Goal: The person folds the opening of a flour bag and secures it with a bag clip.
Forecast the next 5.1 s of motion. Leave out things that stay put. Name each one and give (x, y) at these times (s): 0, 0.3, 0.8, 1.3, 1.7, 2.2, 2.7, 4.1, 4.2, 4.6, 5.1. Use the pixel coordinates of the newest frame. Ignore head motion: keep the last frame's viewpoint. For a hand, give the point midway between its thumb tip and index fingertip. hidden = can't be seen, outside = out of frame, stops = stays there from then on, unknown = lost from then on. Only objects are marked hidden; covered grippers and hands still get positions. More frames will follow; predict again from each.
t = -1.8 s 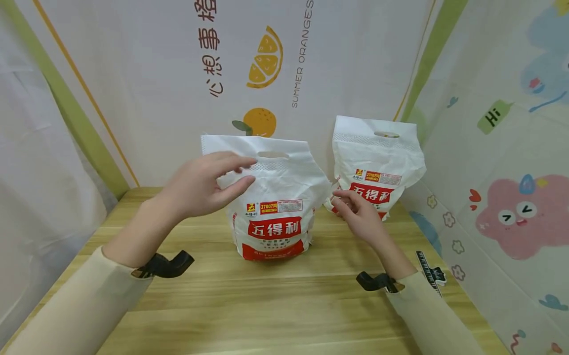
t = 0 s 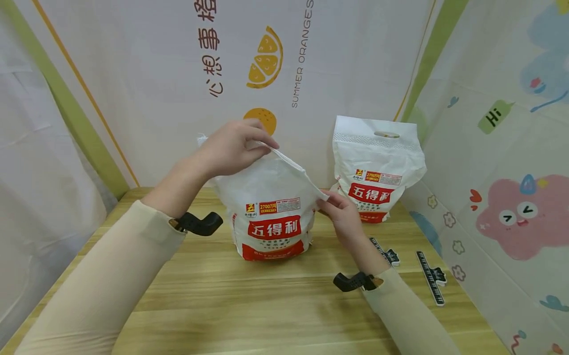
left hand: (267, 151) (267, 152) (269, 162) (268, 169) (272, 169) (280, 164) (282, 174) stops
right hand: (313, 196) (315, 197) (316, 195) (313, 197) (311, 198) (309, 198) (307, 197) (303, 194) (302, 192) (298, 189) (295, 184)

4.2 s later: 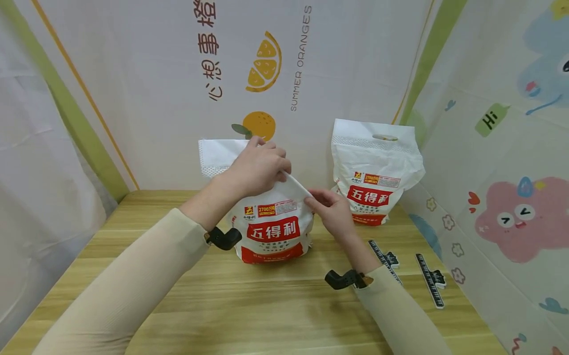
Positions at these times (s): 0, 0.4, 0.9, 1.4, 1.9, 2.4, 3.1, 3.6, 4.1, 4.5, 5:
right hand: (301, 195) (297, 191) (294, 187) (291, 185) (292, 185) (291, 183) (293, 190) (298, 198) (303, 202) (308, 207) (308, 210)

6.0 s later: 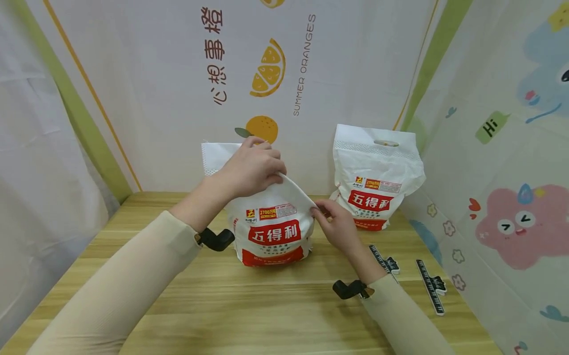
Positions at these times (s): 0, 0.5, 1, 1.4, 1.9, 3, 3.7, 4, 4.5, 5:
left hand: (279, 179) (272, 179) (272, 179) (267, 184) (271, 177) stops
right hand: (307, 209) (304, 207) (300, 204) (298, 209) (305, 207) (318, 217) (370, 248) (384, 256) (389, 264) (382, 261)

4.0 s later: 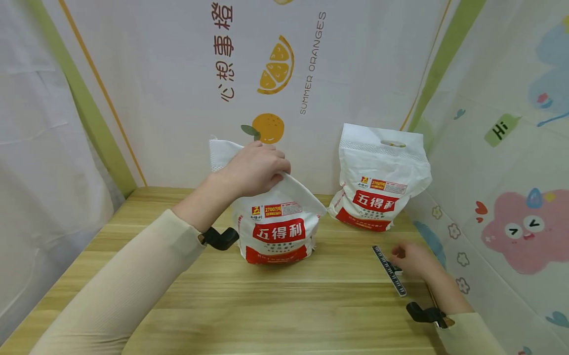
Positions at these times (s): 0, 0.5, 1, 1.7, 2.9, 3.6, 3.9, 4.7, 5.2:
black and white bag clip: (389, 269) (390, 269) (387, 269) (378, 234) (381, 209) (376, 202) (374, 203) (350, 187) (330, 180)
right hand: (388, 257) (392, 265) (386, 261) (382, 233) (384, 210) (379, 204) (378, 202) (355, 186) (335, 179)

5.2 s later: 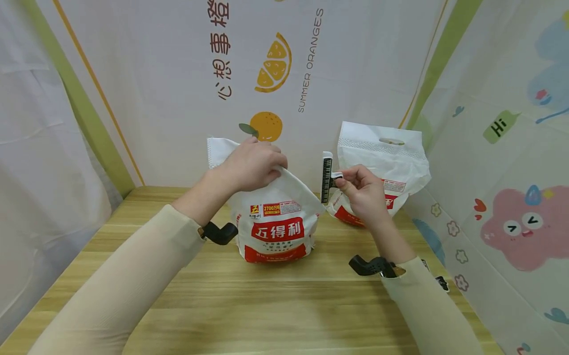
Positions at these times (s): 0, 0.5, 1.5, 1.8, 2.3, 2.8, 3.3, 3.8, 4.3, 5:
black and white bag clip: (328, 178) (315, 181) (299, 188) stops
left hand: (277, 172) (277, 171) (270, 163) (272, 162) (273, 162) (276, 159) (275, 158) (270, 151) (257, 148) (240, 132)
right hand: (333, 178) (319, 179) (303, 184) (303, 184) (302, 184) (316, 189) (316, 206) stops

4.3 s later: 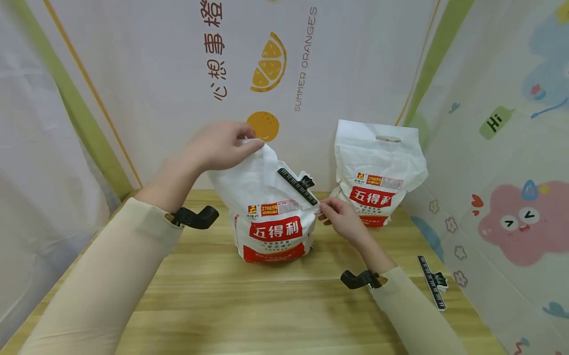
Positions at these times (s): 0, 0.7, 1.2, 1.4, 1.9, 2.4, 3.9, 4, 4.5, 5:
left hand: (253, 148) (235, 133) (221, 190) (219, 194) (218, 191) (223, 198) (250, 221) (250, 221) (250, 221) (243, 218)
right hand: (315, 207) (314, 206) (314, 205) (315, 205) (317, 207) (315, 206) (295, 222) (295, 222) (295, 223) (287, 221)

